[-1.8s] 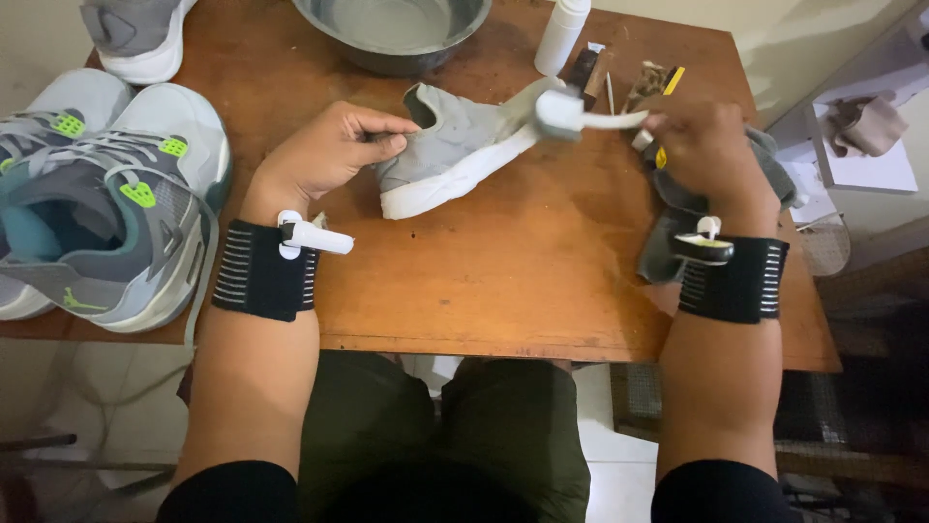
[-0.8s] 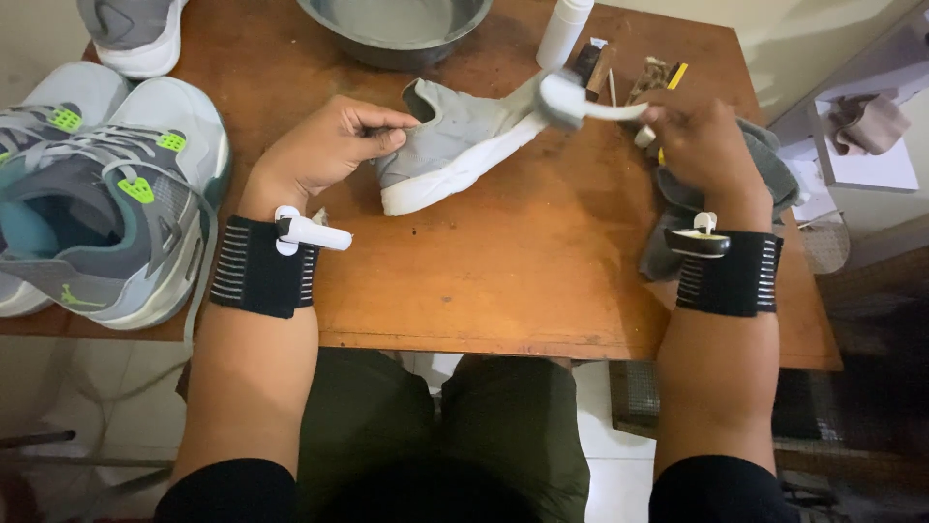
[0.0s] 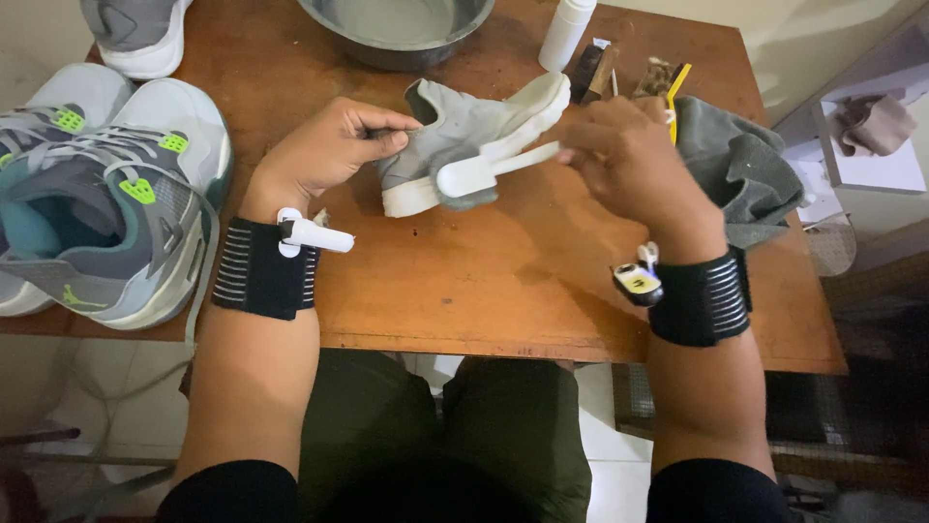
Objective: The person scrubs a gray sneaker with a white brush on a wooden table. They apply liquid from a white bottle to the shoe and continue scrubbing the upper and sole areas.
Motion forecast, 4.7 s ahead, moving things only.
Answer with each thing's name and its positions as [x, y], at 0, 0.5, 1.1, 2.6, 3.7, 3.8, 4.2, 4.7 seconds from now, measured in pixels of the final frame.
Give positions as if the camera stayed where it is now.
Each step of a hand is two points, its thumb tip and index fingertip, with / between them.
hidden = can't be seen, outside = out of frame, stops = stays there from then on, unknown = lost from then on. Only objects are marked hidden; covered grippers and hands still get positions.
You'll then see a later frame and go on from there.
white long-handled brush: [514, 163] [615, 101] [572, 129] [514, 162] [454, 195] [477, 179] [525, 156] [528, 151]
right hand: [560, 151]/[566, 156] [668, 106]/[660, 104] [637, 123]/[619, 125] [562, 147]/[561, 152] [493, 192]/[493, 180] [530, 159]/[514, 173] [571, 142]/[579, 161] [581, 140]/[585, 152]

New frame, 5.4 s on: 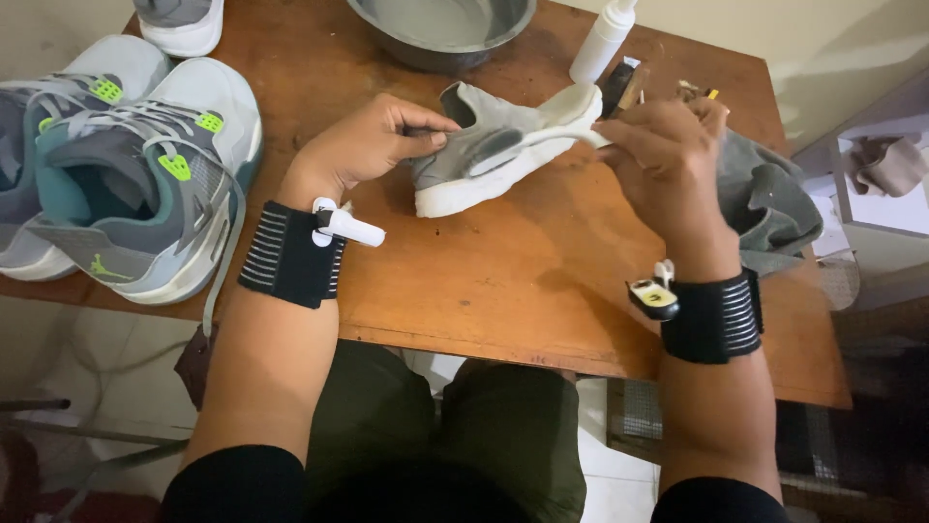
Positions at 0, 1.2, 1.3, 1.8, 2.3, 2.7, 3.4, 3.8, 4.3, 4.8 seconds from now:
white long-handled brush: [549, 134] [562, 134] [539, 140] [550, 138] [543, 140] [616, 114] [567, 139] [587, 137] [600, 131] [538, 184]
right hand: [598, 140]/[598, 137] [623, 142]/[615, 141] [597, 137]/[591, 148] [625, 134]/[599, 142] [594, 140]/[589, 144] [669, 135]/[662, 130] [627, 142]/[618, 148] [635, 150]/[633, 150] [655, 154]/[647, 140] [587, 188]/[602, 209]

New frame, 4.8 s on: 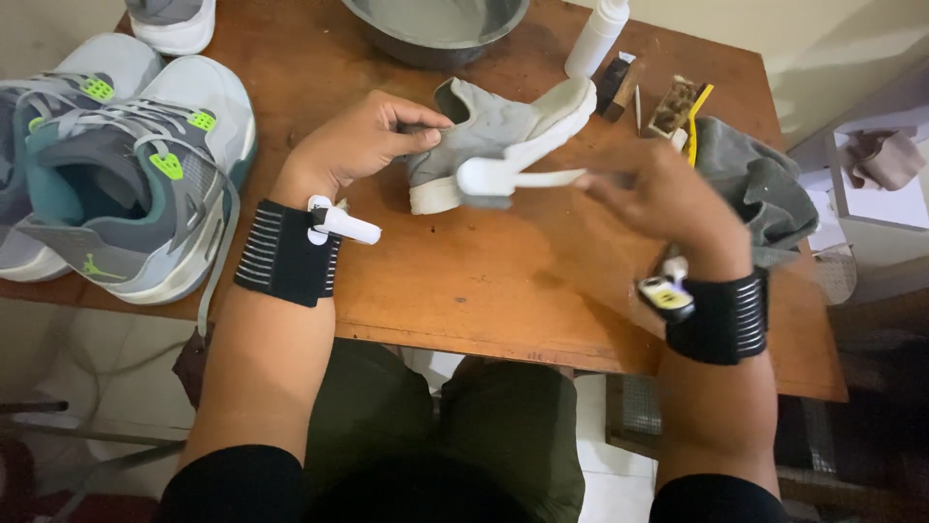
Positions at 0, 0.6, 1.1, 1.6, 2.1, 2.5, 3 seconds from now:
white long-handled brush: [533, 180] [563, 158] [580, 144] [493, 183] [480, 197] [506, 193] [513, 193]
left hand: [441, 137]/[453, 127] [442, 138]/[456, 128] [441, 132]/[456, 128] [442, 134]/[457, 132] [449, 143]/[454, 137] [450, 145]/[451, 145] [451, 148]/[452, 147]
right hand: [582, 183]/[597, 205] [617, 155]/[644, 188] [629, 139]/[629, 141] [535, 174]/[542, 172] [527, 175]/[540, 193] [547, 173]/[556, 184] [548, 189]/[557, 173]

